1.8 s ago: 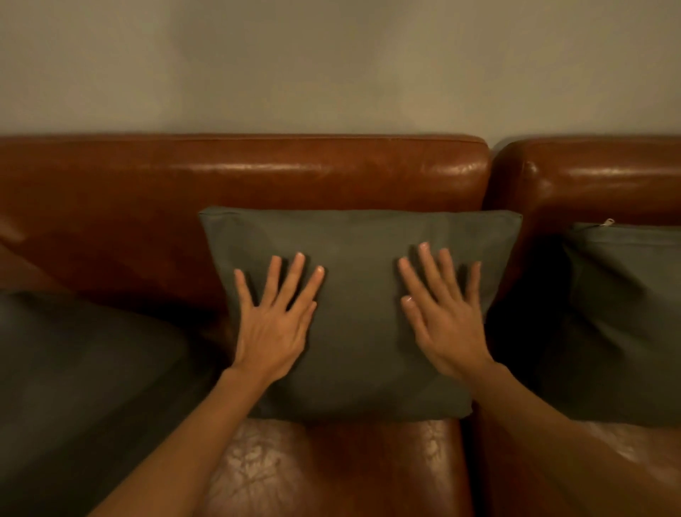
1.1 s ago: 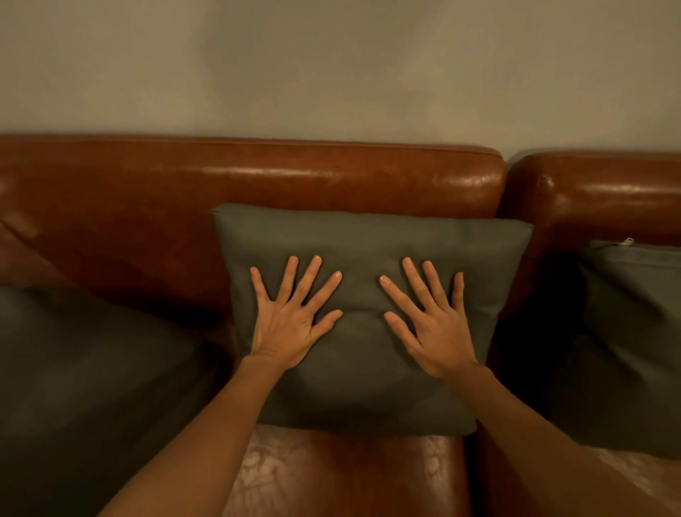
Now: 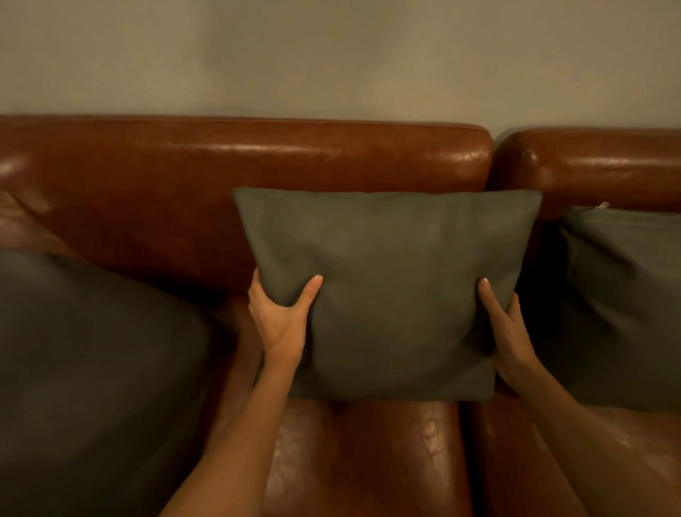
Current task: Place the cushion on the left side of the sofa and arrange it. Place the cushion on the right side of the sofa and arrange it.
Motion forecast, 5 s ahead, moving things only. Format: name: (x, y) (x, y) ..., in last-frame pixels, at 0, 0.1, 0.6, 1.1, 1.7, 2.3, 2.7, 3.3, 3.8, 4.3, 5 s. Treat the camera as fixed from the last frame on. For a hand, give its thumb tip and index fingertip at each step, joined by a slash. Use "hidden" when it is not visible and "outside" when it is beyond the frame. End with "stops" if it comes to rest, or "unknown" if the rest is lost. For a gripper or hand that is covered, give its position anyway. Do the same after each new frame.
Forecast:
grey cushion: (388, 290) (383, 287) (388, 297) (223, 382) stops
grey cushion with zipper: (85, 378) (85, 378) (85, 378) (85, 378) (147, 372) (165, 366) (148, 420) (149, 435) (149, 432) (149, 434) (152, 421)
left hand: (318, 279)/(262, 264) (312, 281)/(257, 268) (299, 294)/(250, 283) (5, 422)/(21, 411) outside outside outside outside outside outside outside
right hand: (480, 281)/(489, 273) (472, 278)/(482, 270) (482, 273)/(506, 266) (192, 324)/(188, 315) outside outside/(7, 256) outside/(3, 304) outside outside outside outside/(4, 271)

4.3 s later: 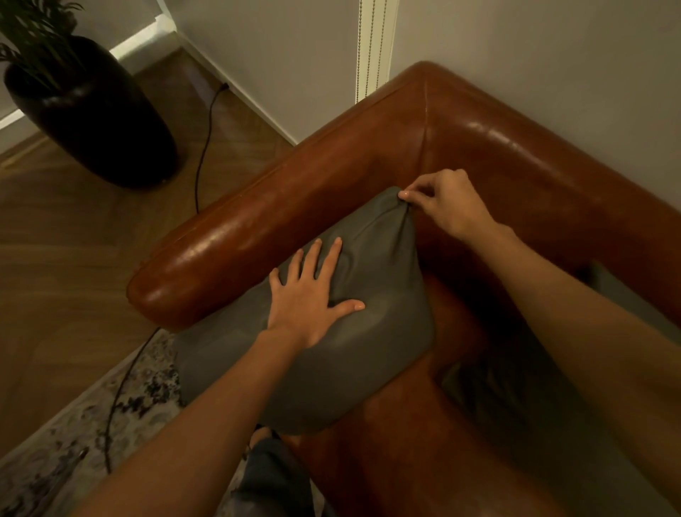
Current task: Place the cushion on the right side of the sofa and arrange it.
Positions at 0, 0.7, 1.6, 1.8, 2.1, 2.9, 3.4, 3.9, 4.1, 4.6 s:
grey cushion with zipper: (322, 322) (327, 318) (348, 313) (353, 319) (351, 324) (320, 335) (344, 297) (370, 274) (372, 274) (304, 308)
left hand: (364, 299)/(336, 236) (355, 306)/(334, 245) (192, 378)/(177, 374) (199, 376)/(205, 376) (175, 377)/(180, 379) (172, 466)/(183, 374) (189, 396)/(175, 329) (234, 283)/(236, 303) (251, 279)/(240, 274) (176, 235)/(169, 264)
right hand: (403, 194)/(404, 197) (426, 193)/(419, 213) (204, 357)/(202, 331) (208, 366)/(208, 339) (203, 391)/(211, 342) (192, 335)/(208, 322) (414, 220)/(443, 207) (309, 273)/(343, 216) (246, 276)/(255, 231) (232, 211)/(232, 178)

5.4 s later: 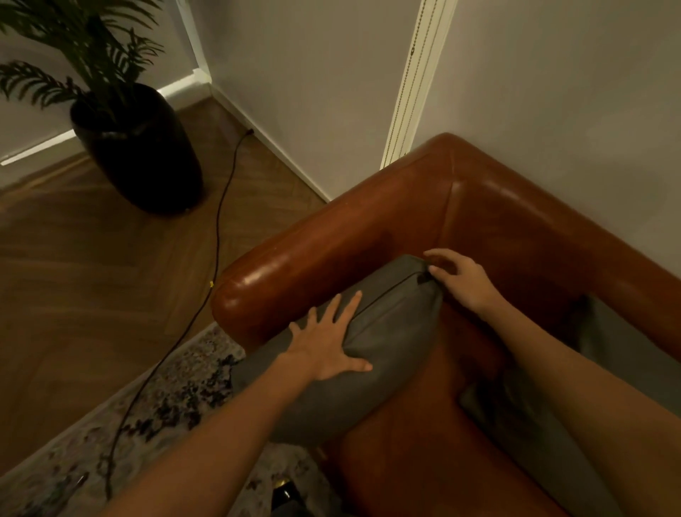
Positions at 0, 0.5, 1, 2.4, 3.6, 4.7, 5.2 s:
grey cushion with zipper: (346, 352) (356, 345) (384, 329) (403, 323) (409, 325) (406, 307) (403, 322)
left hand: (374, 371)/(359, 291) (385, 338)/(369, 277) (401, 326)/(394, 270) (444, 235)/(442, 235) (460, 222)/(451, 226) (312, 326)/(312, 323) (330, 350)/(319, 349)
right hand: (429, 267)/(423, 254) (427, 273)/(419, 255) (448, 243)/(444, 248) (459, 241)/(451, 233) (461, 247)/(460, 245) (356, 288)/(348, 279) (343, 324)/(334, 321)

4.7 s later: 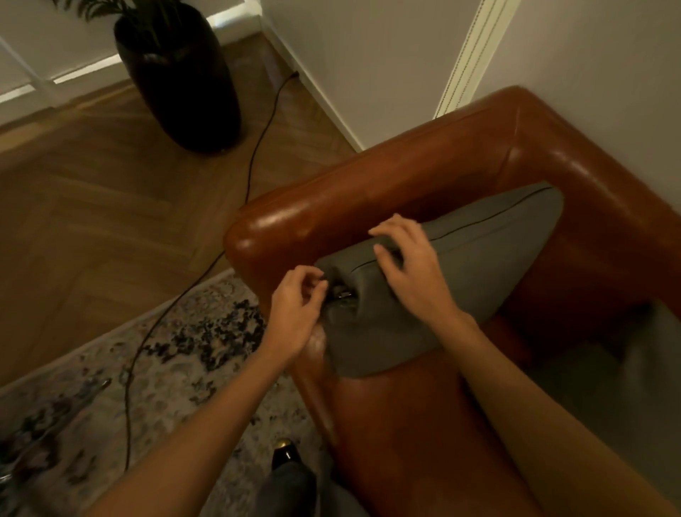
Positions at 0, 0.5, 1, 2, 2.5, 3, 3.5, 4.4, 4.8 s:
grey cushion with zipper: (431, 277) (425, 293) (424, 292) (417, 290) (417, 288) (415, 290) (412, 295) (385, 300) (391, 297)
left hand: (324, 280)/(324, 277) (339, 309)/(329, 306) (336, 309)/(333, 308) (311, 277)/(310, 284) (300, 281)/(301, 273) (311, 295)/(288, 303) (295, 264)/(287, 287) (296, 287)/(281, 265) (284, 289)/(272, 275)
right hand: (378, 247)/(371, 235) (357, 284)/(348, 279) (358, 278)/(348, 273) (349, 280)/(347, 256) (347, 272)/(345, 251) (344, 273)/(344, 251) (366, 257)/(370, 232) (500, 183)/(512, 175) (500, 175)/(505, 187)

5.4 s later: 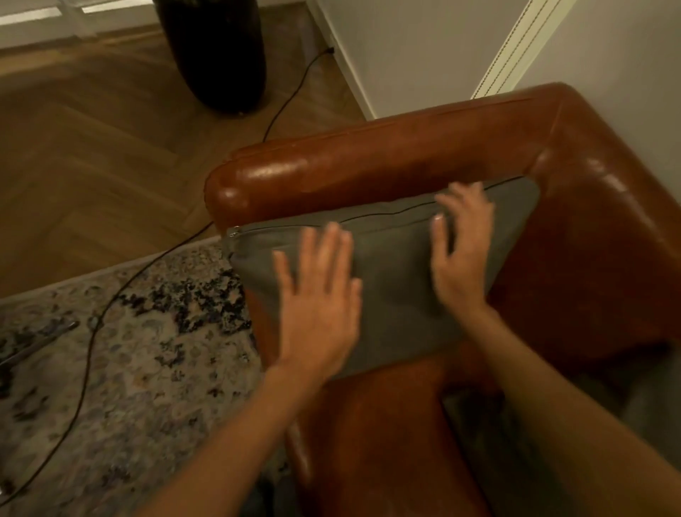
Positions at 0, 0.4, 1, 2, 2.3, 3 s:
grey cushion with zipper: (383, 277) (381, 264) (382, 258) (376, 259) (377, 264) (377, 265)
left hand: (355, 276)/(337, 232) (380, 255)/(365, 208) (379, 247)/(371, 207) (319, 224)/(291, 181) (307, 226)/(282, 190) (341, 345)/(354, 309)
right hand: (441, 216)/(441, 196) (466, 210)/(478, 180) (390, 237)/(388, 207) (455, 200)/(471, 172) (476, 211)/(499, 191) (444, 275)/(466, 255)

